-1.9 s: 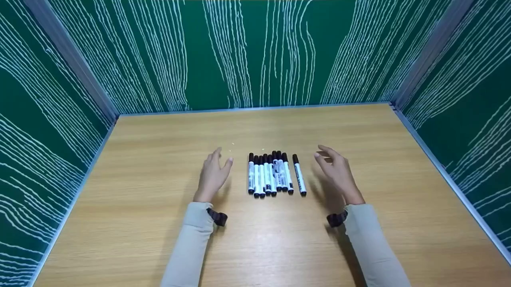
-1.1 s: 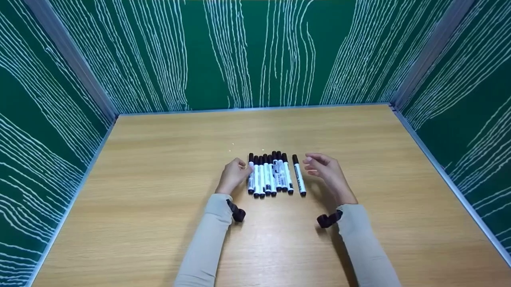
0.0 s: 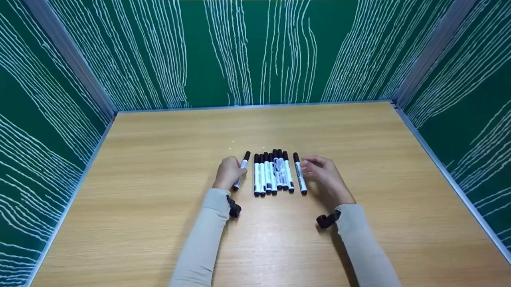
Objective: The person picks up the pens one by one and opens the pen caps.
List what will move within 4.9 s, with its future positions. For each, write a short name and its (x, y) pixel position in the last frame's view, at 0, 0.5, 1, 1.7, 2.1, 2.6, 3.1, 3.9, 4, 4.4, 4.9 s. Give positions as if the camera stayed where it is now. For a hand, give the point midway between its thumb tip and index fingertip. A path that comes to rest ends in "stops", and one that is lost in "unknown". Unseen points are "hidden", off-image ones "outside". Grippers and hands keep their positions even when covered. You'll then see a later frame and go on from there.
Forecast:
white marker pen: (240, 173) (237, 168) (238, 158) (241, 156) (245, 157) (249, 159) (250, 160) stops
black marker cap: (247, 155) (246, 149) (254, 142) (265, 144) (270, 148) (277, 154) (279, 157) stops
left hand: (253, 170) (252, 164) (254, 156) (260, 152) (264, 154) (271, 156) stops
right hand: (313, 159) (312, 160) (311, 157) (305, 155) (299, 150) (290, 152) (285, 156) stops

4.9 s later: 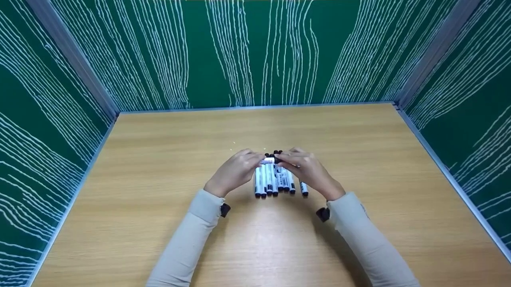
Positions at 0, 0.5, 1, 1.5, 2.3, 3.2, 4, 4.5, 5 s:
white marker pen: (254, 162) (254, 162) (255, 163) (255, 163) (256, 162) (257, 166) (241, 160) (232, 153) (209, 153)
black marker cap: (280, 160) (280, 159) (281, 161) (281, 161) (283, 160) (282, 165) (301, 155) (315, 146) (335, 141)
left hand: (273, 160) (274, 160) (275, 162) (275, 161) (277, 160) (279, 166) (263, 158) (250, 150) (227, 147)
right hand: (287, 160) (287, 159) (288, 161) (289, 161) (291, 159) (290, 165) (309, 155) (321, 147) (342, 140)

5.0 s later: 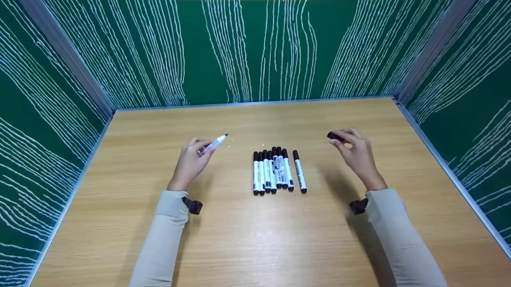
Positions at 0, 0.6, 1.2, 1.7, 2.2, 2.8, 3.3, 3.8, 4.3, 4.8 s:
white marker pen: (206, 150) (181, 152) (169, 160) (160, 165) (155, 169) (154, 172) stops
black marker cap: (334, 136) (355, 142) (364, 149) (365, 150) (362, 150) (361, 151) (363, 152) (373, 159) stops
left hand: (225, 144) (196, 147) (184, 156) (175, 161) (170, 165) (170, 168) (171, 169) (167, 166) (171, 160) (193, 160)
right hand: (340, 135) (361, 140) (372, 147) (373, 149) (369, 148) (368, 150) (370, 150) (380, 158) (383, 161) (383, 162)

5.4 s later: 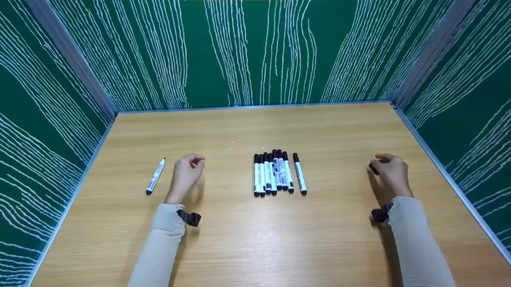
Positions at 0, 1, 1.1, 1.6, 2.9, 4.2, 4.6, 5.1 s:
white marker pen: (256, 178) (256, 178) (256, 178) (256, 178) (253, 177) (247, 165) (246, 158) (251, 159)
black marker cap: (256, 159) (256, 159) (256, 159) (256, 159) (256, 158) (258, 147) (266, 142) (278, 152)
left hand: (215, 159) (252, 164) (254, 164) (264, 167) (260, 175) (261, 163) (262, 152) (270, 155)
right hand: (383, 156) (351, 145) (348, 145) (333, 147) (321, 155) (317, 157) (313, 156) (303, 155)

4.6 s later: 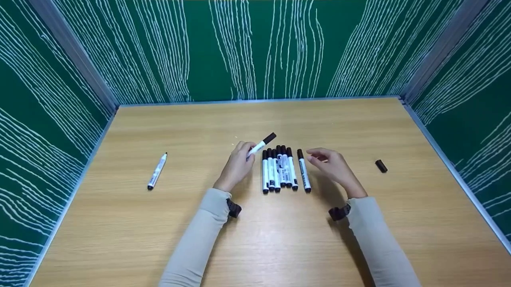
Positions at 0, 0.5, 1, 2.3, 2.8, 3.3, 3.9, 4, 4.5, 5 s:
white marker pen: (249, 154) (255, 156) (256, 156) (255, 158) (255, 159) (256, 159) (256, 158) (256, 158) (253, 159) (232, 153)
black marker cap: (270, 138) (283, 148) (284, 152) (282, 156) (282, 158) (284, 158) stops
left hand: (266, 149) (275, 152) (276, 154) (276, 155) (275, 157) (277, 158) (275, 158) (274, 157) (271, 157) (250, 149)
right hand: (318, 153) (308, 152) (295, 152) (287, 155) (287, 157) (290, 157) (289, 156) (289, 157) (290, 155) (293, 155)

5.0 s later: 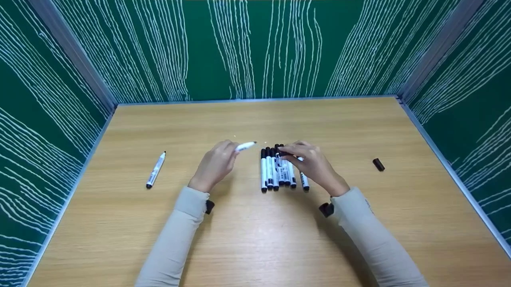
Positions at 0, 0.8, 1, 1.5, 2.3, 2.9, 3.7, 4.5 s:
white marker pen: (231, 151) (177, 159) (172, 163) (168, 166) (166, 170) stops
left hand: (249, 148) (194, 152) (187, 155) (180, 159) (177, 162) (177, 162) (176, 161) (175, 158)
right hand: (291, 153) (292, 158) (292, 159) (293, 160) stops

